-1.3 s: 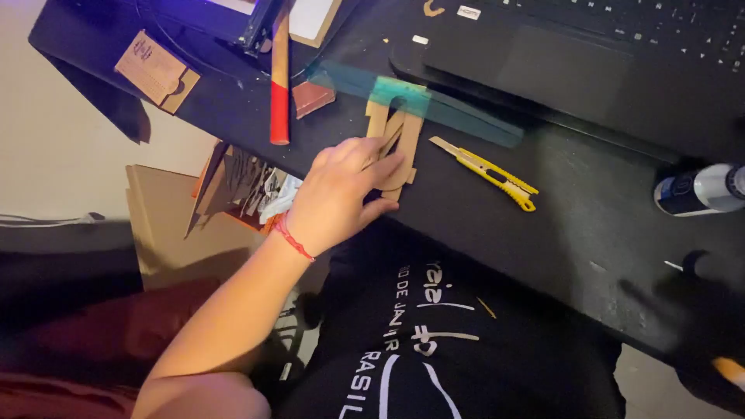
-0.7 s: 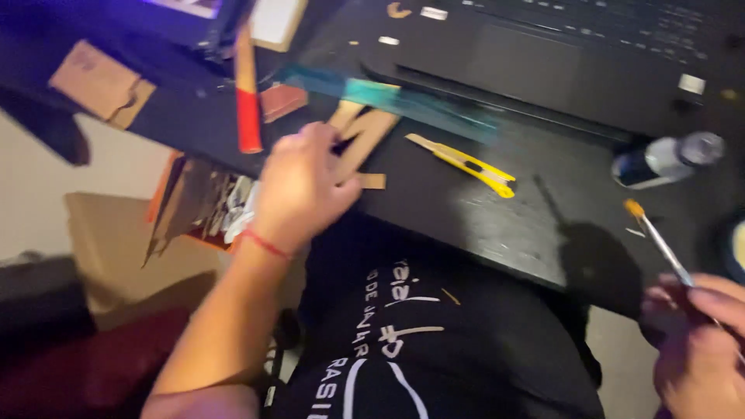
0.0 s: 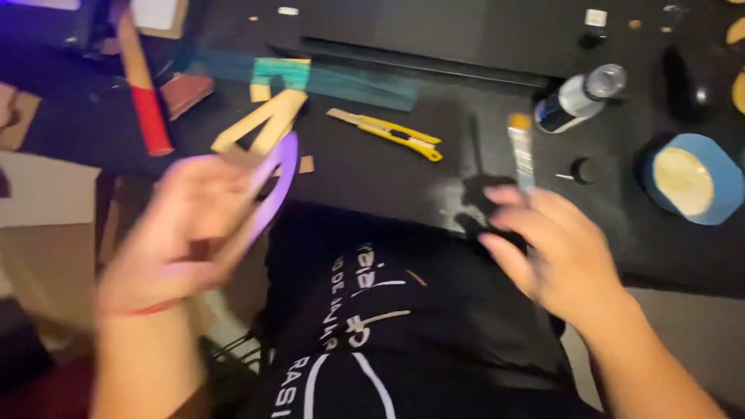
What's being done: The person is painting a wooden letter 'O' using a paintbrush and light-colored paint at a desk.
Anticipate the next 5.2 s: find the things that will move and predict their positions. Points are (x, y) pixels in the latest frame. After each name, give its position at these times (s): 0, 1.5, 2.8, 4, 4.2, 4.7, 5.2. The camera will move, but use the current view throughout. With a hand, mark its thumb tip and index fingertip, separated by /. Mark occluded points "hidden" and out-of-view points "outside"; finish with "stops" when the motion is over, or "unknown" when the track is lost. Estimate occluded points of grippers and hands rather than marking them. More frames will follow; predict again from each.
wooden letter O: (258, 200) (486, 151) (476, 157) (468, 153) stops
black-handled paintbrush: (531, 221) outside (645, 237) (582, 238) (563, 256) (577, 250) (569, 280)
left hand: (239, 267)/(243, 169) (466, 129)/(487, 140) (457, 111)/(489, 130) (441, 111)/(480, 127) stops
right hand: (497, 239)/(504, 226) outside (604, 206)/(612, 203) (537, 206)/(534, 204) (523, 237)/(525, 242) (525, 218)/(523, 222) (520, 248)/(523, 250)

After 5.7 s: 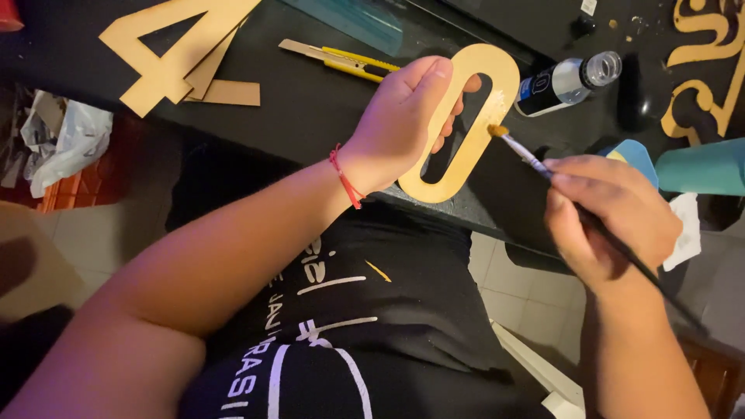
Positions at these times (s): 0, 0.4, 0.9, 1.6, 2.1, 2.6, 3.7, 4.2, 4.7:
black-handled paintbrush: (595, 223) (565, 275) (568, 257) (537, 286) (600, 219) (657, 182) (664, 152) (673, 176) (627, 210)
left hand: (444, 67)/(477, 94) (444, 66)/(476, 92) (442, 66)/(477, 91) (439, 59)/(472, 87) (446, 68)/(474, 100) (448, 73)/(478, 101) (449, 77)/(478, 110) stops
right hand: (555, 188)/(551, 191) (521, 242)/(522, 242) (517, 217)/(515, 220) (491, 247)/(490, 245) (548, 179)/(549, 179) (588, 141)/(587, 155) (586, 111)/(594, 115) (585, 151)/(584, 157) (537, 190)/(549, 203)

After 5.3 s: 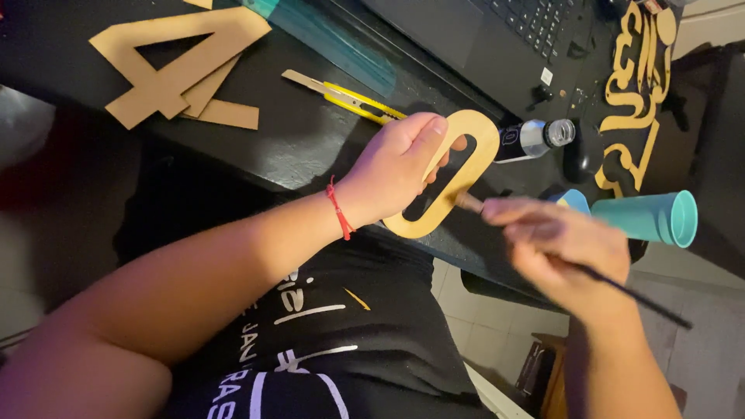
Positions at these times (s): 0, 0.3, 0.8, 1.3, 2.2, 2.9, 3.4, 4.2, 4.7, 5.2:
black-handled paintbrush: (570, 261) (622, 240) (591, 242) (571, 289) (604, 265) (584, 167) (616, 196) (634, 138) (628, 151) (616, 144)
left hand: (439, 123)/(461, 151) (439, 123)/(461, 153) (438, 124)/(462, 151) (438, 120)/(463, 146) (442, 127)/(460, 160) (442, 127)/(465, 157) (435, 147)/(465, 167) (440, 148)/(461, 172) stops
right hand: (507, 235)/(521, 253) (556, 208)/(565, 224) (536, 206)/(547, 213) (522, 257)/(532, 258) (539, 238)/(563, 242) (559, 153)/(568, 161) (572, 189)/(577, 191) (580, 143)/(588, 142) (598, 156)/(614, 146) (578, 149)/(590, 143)

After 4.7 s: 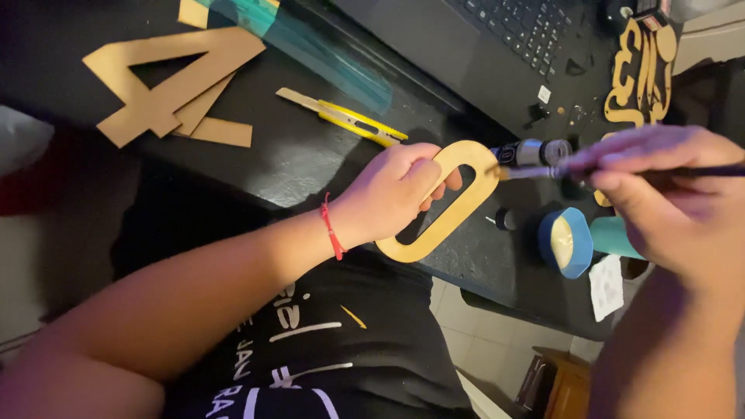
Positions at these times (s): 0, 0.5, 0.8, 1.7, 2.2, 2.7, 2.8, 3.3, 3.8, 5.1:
wooden letter O: (439, 201) (438, 202) (439, 200) (472, 208) stops
black-handled paintbrush: (623, 172) (610, 165) (610, 147) (580, 305) (528, 277) (570, 268) (543, 272) (525, 281) (580, 272) (536, 233)
left hand: (430, 167)/(452, 191) (434, 170)/(454, 193) (435, 171)/(458, 191) (465, 202)/(435, 205) (444, 214)/(423, 212) (448, 211)/(424, 213) stops
right hand: (592, 177)/(609, 167) (572, 169)/(584, 164) (575, 149)/(590, 144) (566, 288)/(566, 269) (507, 243)/(517, 230) (543, 221)/(534, 229) (523, 228)/(521, 235) (503, 243)/(506, 238) (549, 225)/(550, 233) (517, 208)/(521, 210)

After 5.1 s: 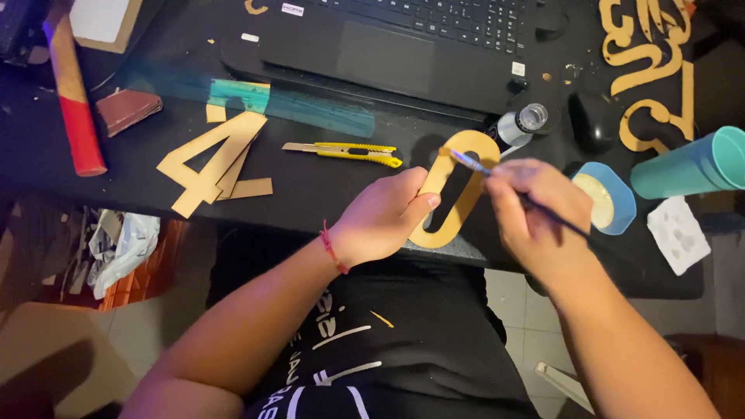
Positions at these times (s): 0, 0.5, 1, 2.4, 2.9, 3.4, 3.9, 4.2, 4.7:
wooden letter O: (454, 189) (450, 186) (452, 187) (447, 185) (449, 184) (439, 179) (437, 172) (429, 164) (421, 171)
black-handled paintbrush: (516, 193) (488, 233) (571, 206) (505, 234) (531, 210) (716, 243) (724, 242) (727, 241) (708, 240)
left hand: (435, 193)/(417, 207) (434, 188)/(416, 205) (431, 191)/(411, 206) (430, 188)/(413, 205) (427, 189)/(415, 204) (419, 184)/(420, 195) (422, 189)/(424, 180) (408, 174)/(407, 189) (396, 171)/(401, 176)
right hand: (489, 176)/(496, 177) (455, 206)/(458, 199) (516, 166)/(520, 180) (466, 197)/(476, 202) (500, 189)/(496, 182) (731, 210)/(702, 223) (674, 228)/(680, 228) (687, 223)/(687, 228) (675, 224)/(672, 229)

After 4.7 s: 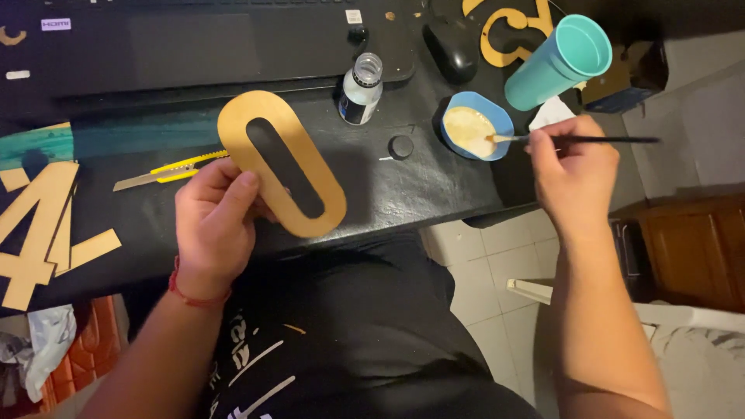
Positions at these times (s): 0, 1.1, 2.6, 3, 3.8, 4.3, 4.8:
wooden letter O: (282, 164) (316, 212) (244, 260) (233, 258) (227, 264) (223, 273) (218, 267)
black-handled paintbrush: (573, 140) (407, 180) (332, 304) (339, 289) (329, 308) (309, 308) (339, 342)
left hand: (251, 174)/(262, 176) (283, 218)/(286, 198) (161, 207)/(247, 181) (137, 208)/(235, 179) (130, 211)/(222, 184) (123, 228)/(216, 194) (112, 213)/(202, 187)
right hand: (543, 133)/(542, 139) (423, 171)/(405, 172) (302, 300)/(310, 293) (327, 300)/(324, 294) (297, 314)/(303, 318) (286, 323)/(286, 314) (308, 352)/(316, 349)

